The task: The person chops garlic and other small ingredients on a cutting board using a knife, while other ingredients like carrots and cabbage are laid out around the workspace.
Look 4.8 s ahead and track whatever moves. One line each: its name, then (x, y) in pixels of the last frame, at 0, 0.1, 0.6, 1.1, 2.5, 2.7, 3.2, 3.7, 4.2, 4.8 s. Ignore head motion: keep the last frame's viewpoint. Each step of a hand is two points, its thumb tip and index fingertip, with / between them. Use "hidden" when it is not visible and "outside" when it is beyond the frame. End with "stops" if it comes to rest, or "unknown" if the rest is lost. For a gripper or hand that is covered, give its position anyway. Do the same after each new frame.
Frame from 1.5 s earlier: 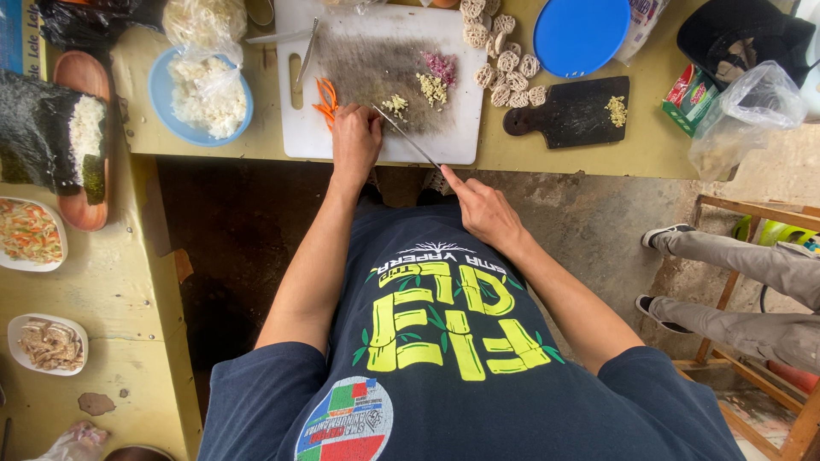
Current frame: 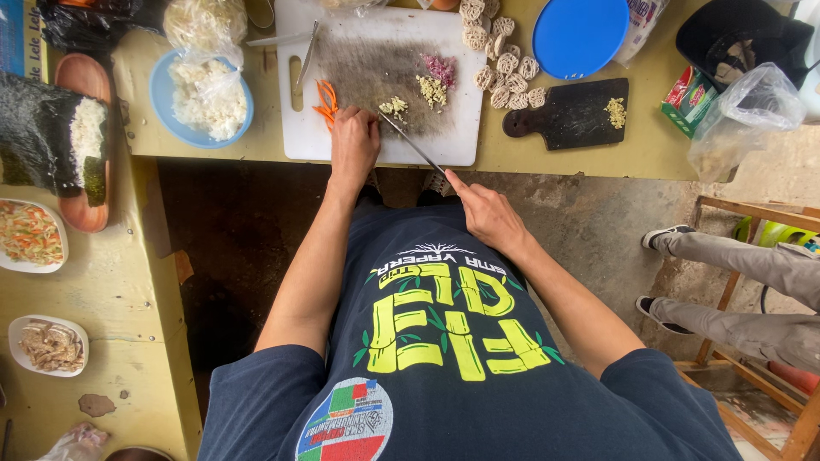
left hand: (373, 123)/(374, 120) (372, 123)/(375, 118) (395, 127)/(387, 121) (387, 136)/(379, 122) (379, 131)/(377, 121) (379, 133)/(378, 119) (375, 135)/(374, 131) (381, 131)/(384, 124) stops

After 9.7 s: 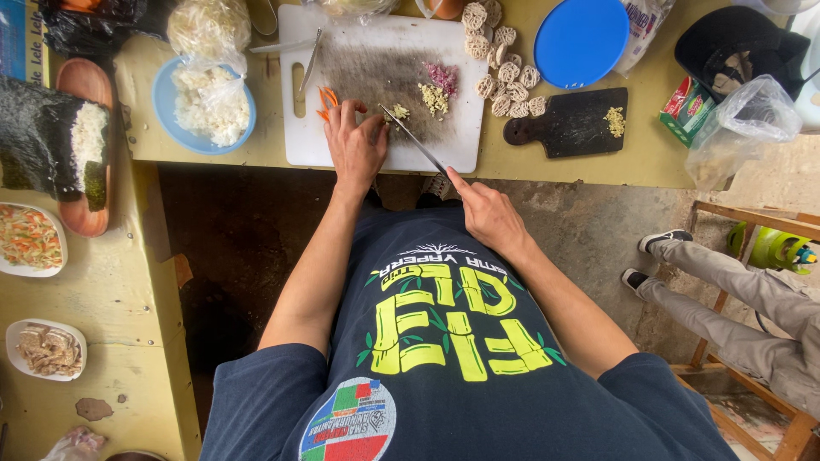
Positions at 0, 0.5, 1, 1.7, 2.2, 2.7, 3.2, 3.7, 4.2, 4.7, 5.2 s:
white-handled kitchen knife: (424, 150) (423, 149) (425, 157) (426, 153) (426, 147) (431, 143) (435, 151) (437, 166) (452, 155) stops
left hand: (386, 130)/(381, 116) (385, 127)/(383, 122) (384, 127)/(384, 122) (384, 127)/(381, 121) (384, 128)/(383, 122) (370, 127)/(372, 103) (375, 132)/(384, 103) (396, 145)/(396, 110) (416, 163)/(420, 127) (400, 140)/(394, 109) (372, 126)/(382, 93)
right hand: (464, 198)/(449, 165) (463, 198)/(448, 166) (464, 200)/(449, 168) (463, 198)/(449, 167) (462, 196)/(451, 164) (466, 193)/(455, 161) (474, 189)/(456, 159) (476, 191)/(456, 169) (473, 197)/(455, 171) (483, 197)/(463, 176) (479, 195)/(469, 165)

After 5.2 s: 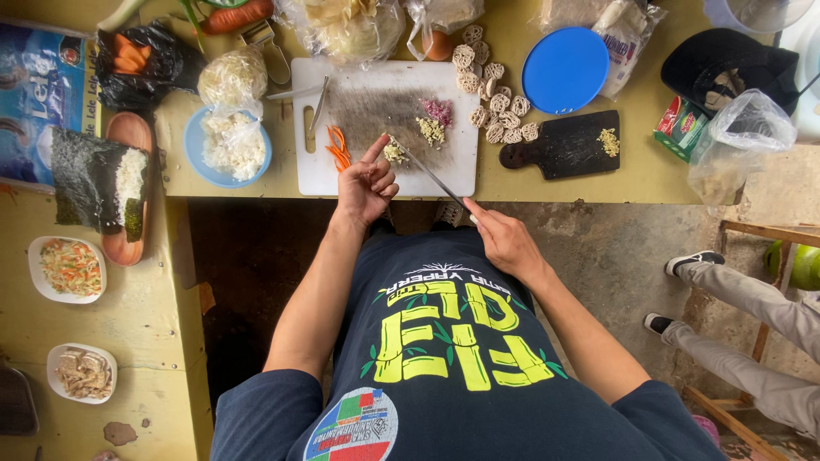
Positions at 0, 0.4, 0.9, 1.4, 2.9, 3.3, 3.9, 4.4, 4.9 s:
white-handled kitchen knife: (445, 187) (441, 186) (431, 156) (430, 149) (414, 161) (410, 158) stops
left hand: (377, 166)/(387, 138) (368, 173)/(374, 148) (362, 172)/(353, 140) (371, 173)/(371, 136) (372, 172)/(404, 141) (368, 167)/(401, 142) stops
right hand: (477, 223)/(465, 196) (471, 217)/(457, 191) (469, 176)/(453, 165) (464, 178)/(452, 158) (433, 210)/(431, 171) (430, 213)/(426, 172) (422, 213)/(424, 172) stops

